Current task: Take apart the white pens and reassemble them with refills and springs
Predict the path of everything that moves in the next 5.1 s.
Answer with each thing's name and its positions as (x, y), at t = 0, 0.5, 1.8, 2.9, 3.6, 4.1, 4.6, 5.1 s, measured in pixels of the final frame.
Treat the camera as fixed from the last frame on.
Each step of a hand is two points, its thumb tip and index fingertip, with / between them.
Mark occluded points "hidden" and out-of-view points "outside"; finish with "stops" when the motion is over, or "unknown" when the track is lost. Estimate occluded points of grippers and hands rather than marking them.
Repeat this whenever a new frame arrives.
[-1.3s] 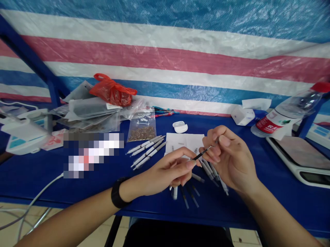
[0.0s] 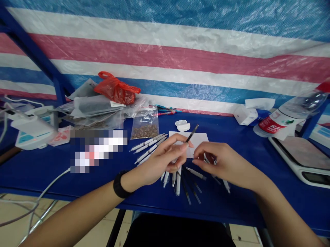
white pen barrel with black refill: (183, 145) (185, 146) (189, 156) (181, 153) (179, 149) (180, 152) (181, 152) (178, 150)
grey pen grip section: (197, 174) (196, 173) (239, 138) (202, 153) (199, 147) (197, 153) (197, 153) (194, 152)
left hand: (189, 145)/(190, 150) (190, 145)/(189, 150) (197, 157)/(197, 163) (189, 156)/(192, 152) (187, 151)/(188, 148) (188, 154)/(188, 151) (188, 154)/(188, 149) (186, 152)/(184, 147)
right hand: (194, 161)/(197, 163) (198, 174)/(196, 174) (232, 137)/(239, 137) (201, 143)/(218, 163) (198, 146)/(200, 148) (199, 143)/(205, 157) (198, 142)/(211, 162) (194, 141)/(207, 163)

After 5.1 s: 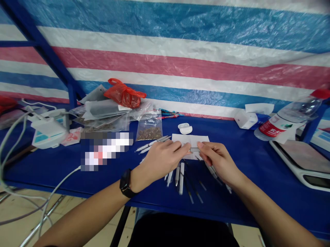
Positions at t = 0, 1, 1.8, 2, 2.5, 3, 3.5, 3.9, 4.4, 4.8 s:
white pen barrel: (170, 178) (169, 161) (183, 156) (186, 159) (194, 147) (188, 145) (169, 128) (179, 143) (185, 148) (186, 149)
black ink refill: hidden (203, 159) (227, 133) (238, 137) (233, 124) (209, 131) (180, 114) (196, 133) (204, 138) (205, 141)
left hand: (188, 152)/(187, 147) (168, 165)/(163, 167) (177, 159)/(178, 160) (183, 161)/(187, 163) (189, 149)/(192, 150) (184, 147)/(187, 148) (169, 131)/(168, 130) (175, 144)/(179, 143) (182, 149)/(188, 147) (182, 151)/(188, 149)
right hand: (196, 141)/(209, 162) (202, 160)/(204, 163) (225, 130)/(224, 137) (237, 133)/(234, 137) (223, 127)/(224, 136) (203, 136)/(201, 136) (189, 143)/(184, 142) (194, 141)/(188, 142) (223, 127)/(224, 127) (217, 133)/(218, 134)

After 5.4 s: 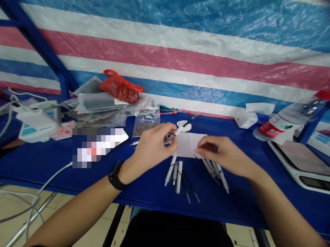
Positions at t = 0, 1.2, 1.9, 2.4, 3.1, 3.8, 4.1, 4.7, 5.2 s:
white pen barrel: (174, 134) (178, 137) (178, 138) (178, 140) (183, 148) (182, 140) (183, 138) (183, 141) (184, 143)
black ink refill: (188, 122) (193, 125) (194, 126) (195, 128) (201, 140) hidden hidden hidden hidden
grey pen grip section: (175, 173) (175, 173) (172, 169) (188, 161) (226, 128) (211, 132) (212, 134) (207, 139) (207, 143)
small metal spring: (194, 117) (199, 120) (200, 121) (202, 124) hidden hidden hidden hidden hidden
left hand: (173, 138)/(176, 135) (173, 141)/(177, 137) (174, 142)/(177, 138) (175, 144)/(179, 141) (180, 149)/(184, 148) (184, 143)/(184, 140) (184, 142)/(182, 141) (182, 140)/(181, 143) (182, 141)/(184, 144)
right hand: (195, 151)/(198, 154) (174, 190)/(172, 172) (177, 176)/(175, 180) (195, 163)/(190, 164) (229, 125)/(234, 125) (211, 132)/(209, 132) (211, 132)/(210, 135) (211, 132)/(210, 148) (210, 139)/(206, 145)

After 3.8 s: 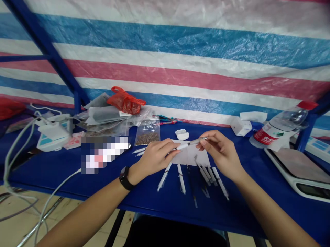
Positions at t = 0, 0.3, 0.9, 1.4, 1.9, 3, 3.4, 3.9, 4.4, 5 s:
white pen barrel: (177, 148) (178, 146) (178, 148) (179, 150) (176, 152) (180, 157) (152, 157) hidden hidden hidden
grey pen grip section: (198, 141) (199, 142) (195, 146) (195, 150) (196, 151) (194, 157) hidden hidden hidden hidden
white pen barrel: (163, 178) (163, 178) (163, 178) (163, 178) (163, 178) (163, 178) (163, 178) (163, 178) (166, 169) (178, 159)
black ink refill: (192, 188) (192, 188) (192, 188) (192, 188) (192, 188) (192, 188) (192, 188) (194, 183) (197, 162) (197, 142)
left hand: (179, 150)/(179, 147) (179, 149)/(177, 148) (177, 148)/(177, 151) (176, 149)/(179, 152) (179, 152)/(179, 152) (186, 160)/(183, 158) (157, 154)/(155, 155) (160, 164)/(156, 167) (163, 174)/(160, 176) (174, 162)/(176, 162)
right hand: (200, 141)/(201, 140) (201, 140)/(202, 143) (201, 141)/(203, 155) (199, 146)/(199, 152) (199, 147)/(201, 156) (195, 145)/(206, 167) (192, 161)/(199, 171) (199, 188)/(199, 193) (196, 171)/(199, 174) (190, 146)/(195, 149)

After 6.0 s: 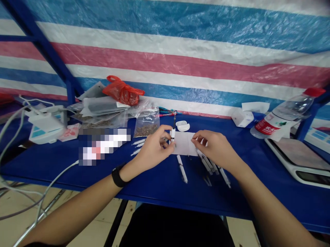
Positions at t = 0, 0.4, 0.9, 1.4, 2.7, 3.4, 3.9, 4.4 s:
white pen barrel: (172, 138) (166, 142) (165, 139) (171, 143) (177, 153) (177, 153) (177, 153) (170, 139)
black ink refill: (174, 122) (170, 123) (171, 125) (178, 133) (191, 145) (190, 145) (189, 148) (178, 136)
small metal spring: hidden (176, 145) hidden hidden (202, 139) (198, 141) (195, 144) (184, 130)
left hand: (176, 145)/(172, 134) (171, 140)/(171, 138) (172, 138)/(171, 140) (178, 141)/(175, 149) (184, 152)/(180, 158) (185, 152)/(181, 158) (185, 153)/(181, 159) (175, 139)/(175, 144)
right hand: (195, 141)/(195, 143) (180, 144)/(181, 146) (177, 139)/(182, 141) (209, 135)/(213, 134) (202, 139)/(205, 140) (198, 142)/(202, 142) (194, 145)/(197, 146) (211, 131)/(210, 134)

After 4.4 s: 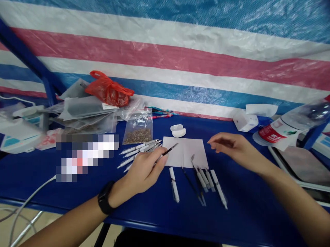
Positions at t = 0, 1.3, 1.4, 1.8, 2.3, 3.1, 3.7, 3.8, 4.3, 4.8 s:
white pen barrel: (157, 159) (155, 155) (154, 155) (166, 158) (171, 165) (176, 162) (188, 166) (190, 165) (185, 171) (176, 175)
black ink refill: (170, 150) (164, 148) (162, 147) (178, 146) (190, 153) (190, 154) hidden hidden hidden hidden
grey pen grip section: (209, 179) (209, 179) (206, 173) (215, 165) (226, 135) (213, 145) (210, 167) (209, 166) (201, 172) (190, 175)
small metal spring: (176, 145) (169, 145) (166, 143) (183, 141) hidden hidden hidden hidden hidden hidden
left hand: (164, 156)/(166, 159) (162, 150)/(166, 152) (162, 150)/(165, 151) (175, 151)/(178, 158) (182, 161)/(190, 162) (188, 159)/(192, 161) (200, 163)/(192, 172) (201, 162)/(194, 171) (195, 171)/(189, 178) (182, 171)/(181, 178)
right hand: (208, 144)/(207, 146) (205, 170)/(202, 183) (203, 172)/(200, 183) (214, 158)/(217, 163) (229, 119)/(231, 121) (210, 133)/(216, 136) (204, 142)/(224, 169) (208, 139)/(227, 171) (198, 151)/(214, 178) (190, 152)/(203, 183)

